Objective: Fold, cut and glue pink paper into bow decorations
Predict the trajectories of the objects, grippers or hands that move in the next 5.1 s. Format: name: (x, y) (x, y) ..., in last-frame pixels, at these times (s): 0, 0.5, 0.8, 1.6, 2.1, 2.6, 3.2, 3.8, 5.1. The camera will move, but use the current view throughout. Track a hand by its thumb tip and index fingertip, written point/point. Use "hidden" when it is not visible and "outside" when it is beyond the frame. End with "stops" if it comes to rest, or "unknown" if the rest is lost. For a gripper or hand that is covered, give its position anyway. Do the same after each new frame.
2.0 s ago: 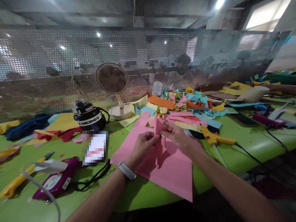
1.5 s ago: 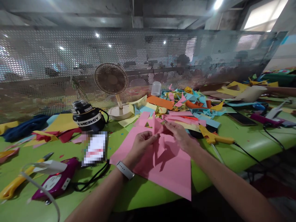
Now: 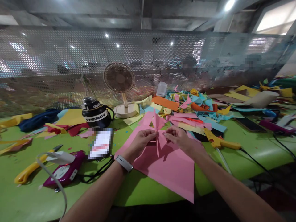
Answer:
folded pink paper bow: (157, 132) (157, 132) (157, 132) (157, 131) (157, 132) (157, 133) (157, 136) (157, 137) (158, 139)
right hand: (163, 133)/(166, 135) (163, 135)/(161, 133) (163, 137)/(162, 137) (163, 136)/(161, 134) (163, 137)/(161, 135) (163, 138)/(162, 137) (162, 139)/(161, 138) (163, 140)/(161, 139) (160, 139)/(166, 144)

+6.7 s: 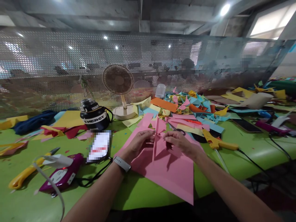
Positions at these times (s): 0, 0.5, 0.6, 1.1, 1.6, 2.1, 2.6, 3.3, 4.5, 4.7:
left hand: (157, 134)/(155, 137) (158, 134)/(156, 138) (158, 134)/(157, 138) (161, 136)/(155, 144) (163, 136)/(161, 142) (162, 135)/(161, 141) (162, 135)/(160, 142) (165, 139)/(160, 146) (162, 139)/(159, 144) (164, 138)/(161, 142)
right hand: (163, 140)/(164, 143) (164, 133)/(163, 129) (164, 134)/(164, 134) (161, 137)/(161, 138) (162, 135)/(163, 136) (162, 133)/(165, 133) (163, 132)/(167, 128) (161, 136)/(164, 130) (165, 131)/(167, 127) (166, 129)/(168, 127)

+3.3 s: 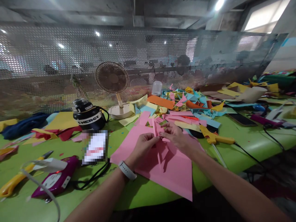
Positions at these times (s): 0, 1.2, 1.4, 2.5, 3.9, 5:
folded pink paper bow: (158, 137) (159, 137) (160, 135) (158, 129) (149, 128) (151, 128)
left hand: (162, 137)/(157, 144) (159, 137)/(157, 142) (162, 136)/(159, 140) (136, 124)/(134, 123) (157, 127)/(156, 131) (156, 129)/(157, 134)
right hand: (159, 134)/(161, 127) (162, 128)/(164, 125) (163, 127)/(165, 124) (178, 137)/(175, 133) (158, 134)/(157, 136) (159, 130)/(161, 136)

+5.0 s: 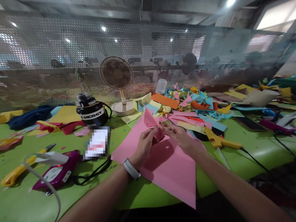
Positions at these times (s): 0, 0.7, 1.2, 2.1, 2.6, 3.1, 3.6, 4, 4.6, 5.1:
folded pink paper bow: (154, 127) (154, 127) (153, 126) (153, 126) (153, 128) (148, 127) (150, 127) (150, 127) (150, 128) (165, 132)
left hand: (160, 128)/(160, 133) (163, 130)/(163, 132) (163, 130)/(162, 132) (163, 130)/(162, 132) (163, 130)/(161, 135) (158, 127)/(157, 130) (160, 128)/(159, 130) (160, 128)/(158, 131) (159, 127)/(157, 131) (172, 146)/(165, 152)
right hand: (162, 130)/(164, 136) (162, 131)/(165, 136) (163, 131)/(165, 136) (162, 132)/(164, 137) (160, 134)/(162, 138) (165, 127)/(164, 128) (160, 132)/(162, 136) (160, 133)/(159, 138) (157, 139)/(159, 141) (164, 130)/(172, 136)

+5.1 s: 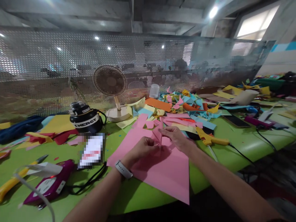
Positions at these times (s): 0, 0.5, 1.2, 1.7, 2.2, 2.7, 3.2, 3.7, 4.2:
folded pink paper bow: (158, 134) (153, 129) (149, 128) (149, 131) (152, 136) (151, 128) (152, 129) stops
left hand: (165, 147)/(159, 153) (148, 137)/(145, 135) (150, 129)/(150, 132) (146, 129)/(143, 131) (153, 134)/(151, 136) (153, 132)/(153, 134) (154, 133)/(156, 134) (155, 136)/(156, 135) (157, 134)/(159, 135)
right hand: (157, 132)/(165, 137) (160, 130)/(162, 132) (153, 142)/(159, 145) (158, 138)/(154, 129) (155, 148)/(151, 145) (156, 135)/(159, 140) (158, 133)/(157, 137) (157, 134)/(155, 137) (157, 134)/(158, 141)

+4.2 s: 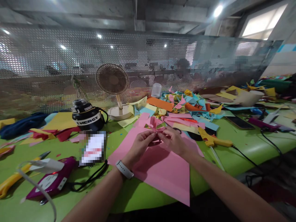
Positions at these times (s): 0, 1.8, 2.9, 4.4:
folded pink paper bow: (155, 128) (156, 130) (158, 132) (158, 134)
left hand: (158, 134)/(160, 135) (157, 131)/(156, 135) (161, 133)/(158, 141) (159, 136)/(163, 147)

